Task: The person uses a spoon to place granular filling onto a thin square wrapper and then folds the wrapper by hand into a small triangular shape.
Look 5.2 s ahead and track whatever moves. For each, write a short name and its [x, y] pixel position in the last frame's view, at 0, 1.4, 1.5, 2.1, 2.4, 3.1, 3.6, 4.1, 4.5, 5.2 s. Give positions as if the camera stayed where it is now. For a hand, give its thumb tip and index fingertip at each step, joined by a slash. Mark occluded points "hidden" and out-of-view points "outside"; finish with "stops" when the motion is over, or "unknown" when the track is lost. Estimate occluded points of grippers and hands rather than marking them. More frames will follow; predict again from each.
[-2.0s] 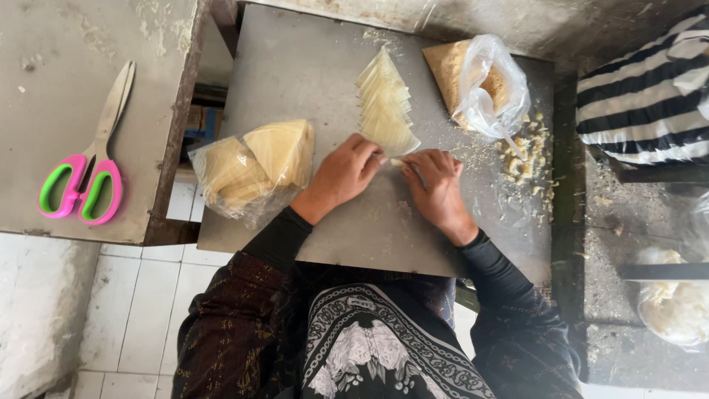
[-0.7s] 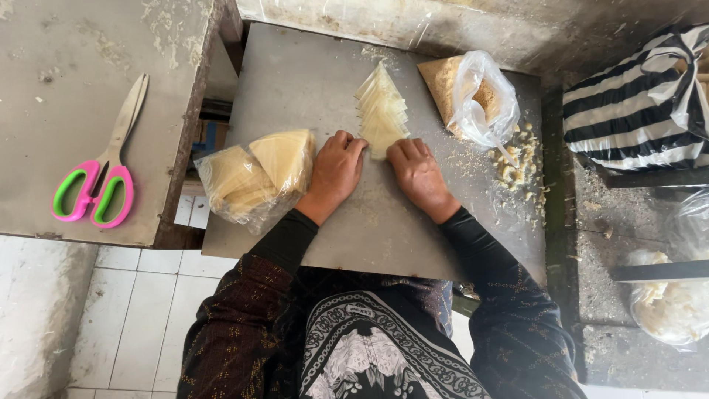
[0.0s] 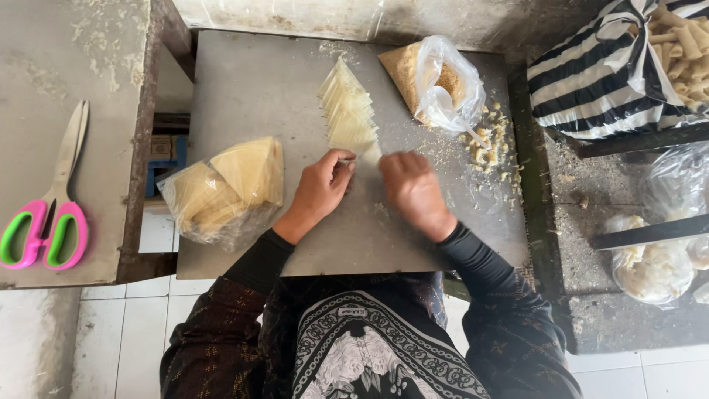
white plastic spoon: [461, 122] [453, 112] [452, 112] [455, 114] [395, 178] [383, 182] [403, 167] [460, 113] [453, 119] [453, 119]
thin triangular pastry wrapper: [370, 156] [370, 183] stops
left hand: [352, 167]/[352, 160] [354, 181]/[348, 175] [354, 181]/[347, 175] [350, 181]/[345, 175] [347, 180]/[342, 172] [349, 182]/[343, 176] [348, 179]/[343, 174] [352, 180]/[350, 175] [358, 186]/[352, 178] [359, 189]/[354, 180]
right hand: [390, 171]/[387, 167] [467, 122]/[466, 118] [465, 124]/[465, 121] [477, 134]/[472, 130] [420, 186]/[414, 180] [410, 190]/[408, 181] [428, 177]/[423, 172] [473, 119]/[473, 121] [397, 198]/[393, 180] [391, 190]/[382, 179]

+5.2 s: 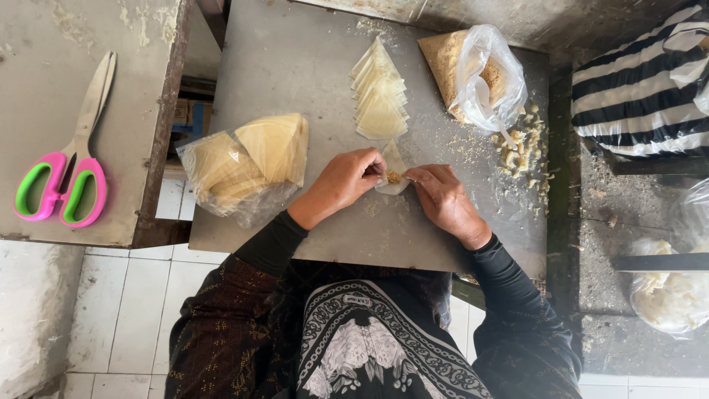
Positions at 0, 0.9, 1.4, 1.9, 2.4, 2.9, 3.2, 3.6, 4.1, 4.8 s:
thin triangular pastry wrapper: [392, 174] [390, 167] [391, 166] [389, 165] [393, 162] [389, 162] [390, 159] stops
left hand: [383, 179]/[378, 169] [379, 185]/[385, 176] [383, 183]/[386, 174] [383, 167]/[380, 161] [385, 171]/[381, 163] [383, 168]/[378, 163] [386, 166]/[381, 160] [382, 161]/[378, 157] stops
right hand: [415, 185]/[408, 172] [396, 198]/[394, 182] [396, 192]/[397, 177] [397, 176]/[396, 166] [395, 180]/[395, 172] [393, 178]/[395, 165] [392, 170]/[394, 163] [393, 167]/[393, 160] [397, 165]/[396, 158] [401, 163]/[395, 149]

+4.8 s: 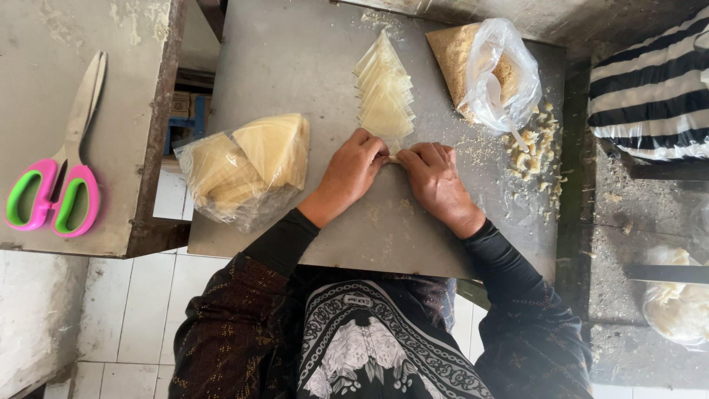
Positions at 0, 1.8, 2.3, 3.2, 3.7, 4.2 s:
thin triangular pastry wrapper: [392, 157] [429, 150] hidden hidden hidden hidden
thin triangular pastry wrapper: hidden [388, 118] [388, 118] [384, 108] [432, 101] [400, 152]
left hand: [386, 160]/[382, 154] [375, 141]/[368, 127] [367, 139]/[359, 124] [370, 124]/[371, 117] [372, 130]/[373, 123] [381, 147]/[380, 137]
right hand: [405, 165]/[398, 151] [440, 156]/[442, 150] unknown

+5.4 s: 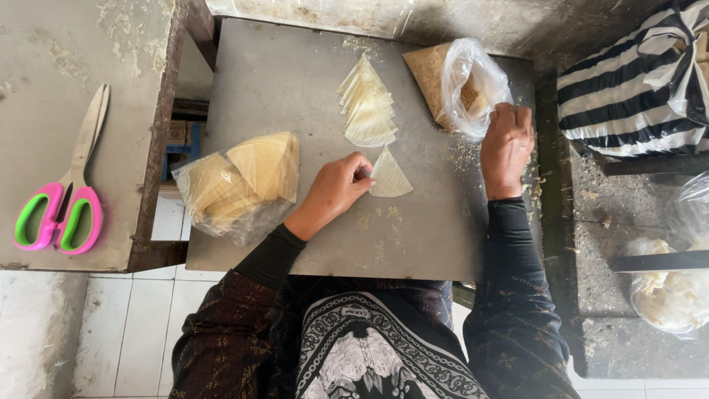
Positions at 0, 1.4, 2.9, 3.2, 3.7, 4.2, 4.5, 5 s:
white plastic spoon: [486, 111] [406, 179] [502, 119] [475, 124] [486, 129] stops
right hand: [495, 113]/[500, 110] [436, 187]/[437, 182] [522, 138]/[520, 138] [471, 143]/[475, 130] [404, 193]/[399, 182] [400, 185]/[394, 176] [389, 188]/[390, 178] [388, 199]/[384, 184]

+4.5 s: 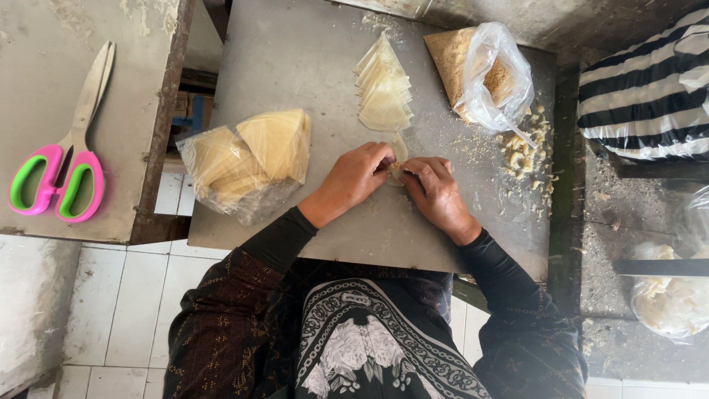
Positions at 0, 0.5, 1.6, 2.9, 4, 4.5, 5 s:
thin triangular pastry wrapper: [397, 166] [396, 161] [395, 159] [397, 155] [395, 144] [396, 141] [398, 147]
left hand: [389, 171]/[389, 160] [388, 176]/[389, 167] [389, 160]/[389, 156] [393, 163]/[388, 156] [391, 145]/[387, 141] [390, 142]/[387, 139] [391, 154]/[388, 149]
right hand: [404, 177]/[406, 166] [402, 188]/[400, 172] [407, 165]/[406, 157] [402, 166]/[403, 158] [401, 152]/[403, 140] [405, 149]/[404, 138] [407, 155]/[407, 147]

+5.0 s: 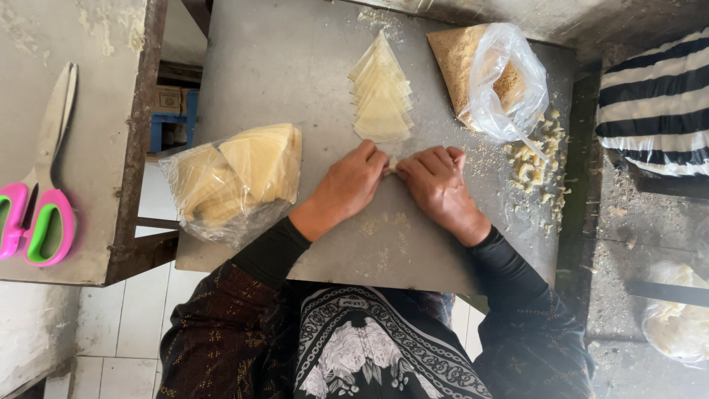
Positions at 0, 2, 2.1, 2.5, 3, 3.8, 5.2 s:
white plastic spoon: [517, 133] [517, 133] [517, 133] [517, 133] [517, 133] [517, 133] [505, 108]
thin triangular pastry wrapper: hidden [381, 129] [381, 129] [373, 119] [391, 111] [390, 163] [396, 173]
left hand: [384, 172]/[381, 167] [355, 142]/[348, 133] [355, 141]/[350, 134] [351, 135]/[355, 128] [353, 137]/[355, 127] [374, 158]/[370, 155] [378, 178]/[371, 169]

